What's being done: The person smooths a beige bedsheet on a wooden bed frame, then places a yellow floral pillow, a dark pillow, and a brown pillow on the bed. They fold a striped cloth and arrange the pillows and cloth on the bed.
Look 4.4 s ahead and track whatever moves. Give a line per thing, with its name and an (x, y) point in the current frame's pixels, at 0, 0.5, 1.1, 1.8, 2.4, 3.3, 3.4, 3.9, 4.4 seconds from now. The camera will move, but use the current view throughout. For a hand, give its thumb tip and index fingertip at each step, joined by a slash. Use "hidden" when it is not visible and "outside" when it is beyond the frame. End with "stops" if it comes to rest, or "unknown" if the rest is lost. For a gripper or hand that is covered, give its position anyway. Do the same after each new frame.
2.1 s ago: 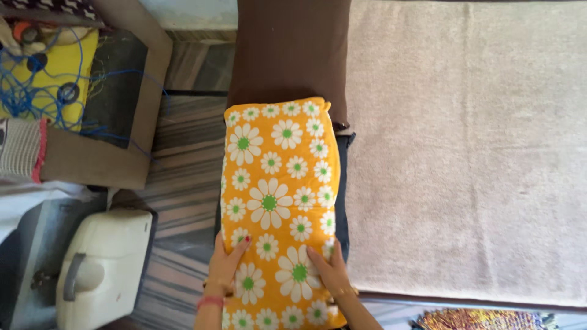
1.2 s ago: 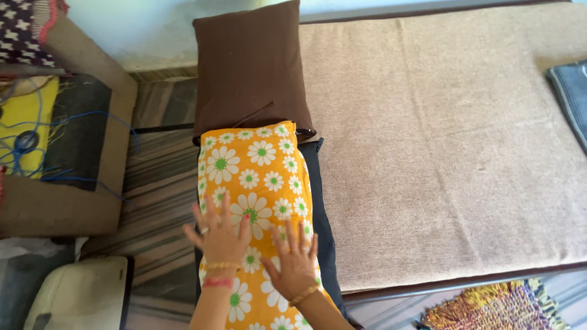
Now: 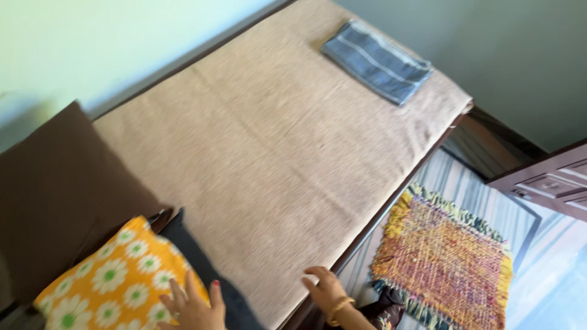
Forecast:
beige bedsheet: (275, 151) (275, 151) (275, 151) (340, 78) (386, 54) (361, 80) (361, 82) stops
left hand: (216, 285)/(187, 274) (381, 180)/(359, 165) (437, 102)/(425, 89) (446, 83)/(439, 67) (454, 84)/(450, 61) (450, 74)/(439, 65) stops
right hand: (305, 281)/(307, 274) (459, 169)/(454, 171) (471, 109)/(467, 114) (443, 78)/(450, 88) (453, 64)/(453, 66) (456, 71)/(459, 74) (456, 72)/(460, 75) (451, 78)/(457, 79) (451, 76)/(457, 77)

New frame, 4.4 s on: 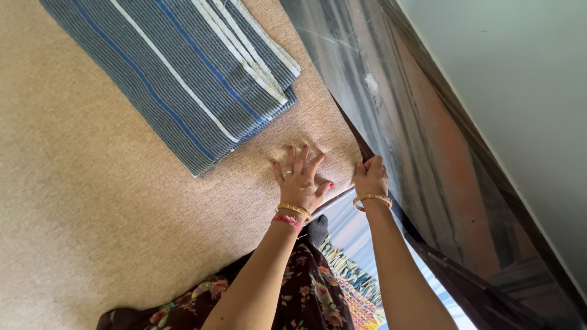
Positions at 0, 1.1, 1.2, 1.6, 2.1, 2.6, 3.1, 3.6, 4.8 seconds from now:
folded blue-grey striped cloth: (179, 60) (179, 60) (179, 60) (179, 60) (175, 89) (162, 85) (148, 80) (125, 65) (40, 12)
beige bedsheet: (101, 197) (106, 200) (105, 202) (91, 219) (79, 208) stops
left hand: (330, 186)/(322, 157) (333, 183)/(323, 152) (334, 183)/(323, 152) (287, 165)/(277, 156) (185, 168)/(177, 175) (187, 177)/(183, 172) (175, 181)/(162, 177) (117, 46)/(85, 27) (97, 44)/(62, 23)
right hand: (357, 162)/(367, 167) (356, 162)/(366, 166) (355, 163)/(365, 167) (359, 171)/(368, 173) (271, 129)/(278, 133) (265, 137)/(284, 132) (271, 138)/(292, 125) (211, 120)/(232, 101) outside

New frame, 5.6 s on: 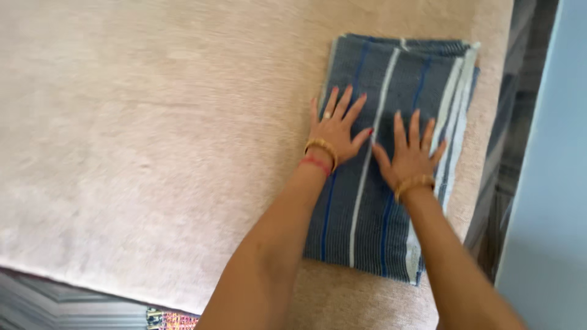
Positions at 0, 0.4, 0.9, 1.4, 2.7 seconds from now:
left hand: (364, 133)/(356, 98) (177, 183)/(151, 160) (177, 268)/(167, 239) (62, 225)/(34, 204) outside
right hand: (371, 150)/(395, 119) (244, 203)/(253, 168) (215, 280)/(229, 251) (176, 240)/(200, 204) outside

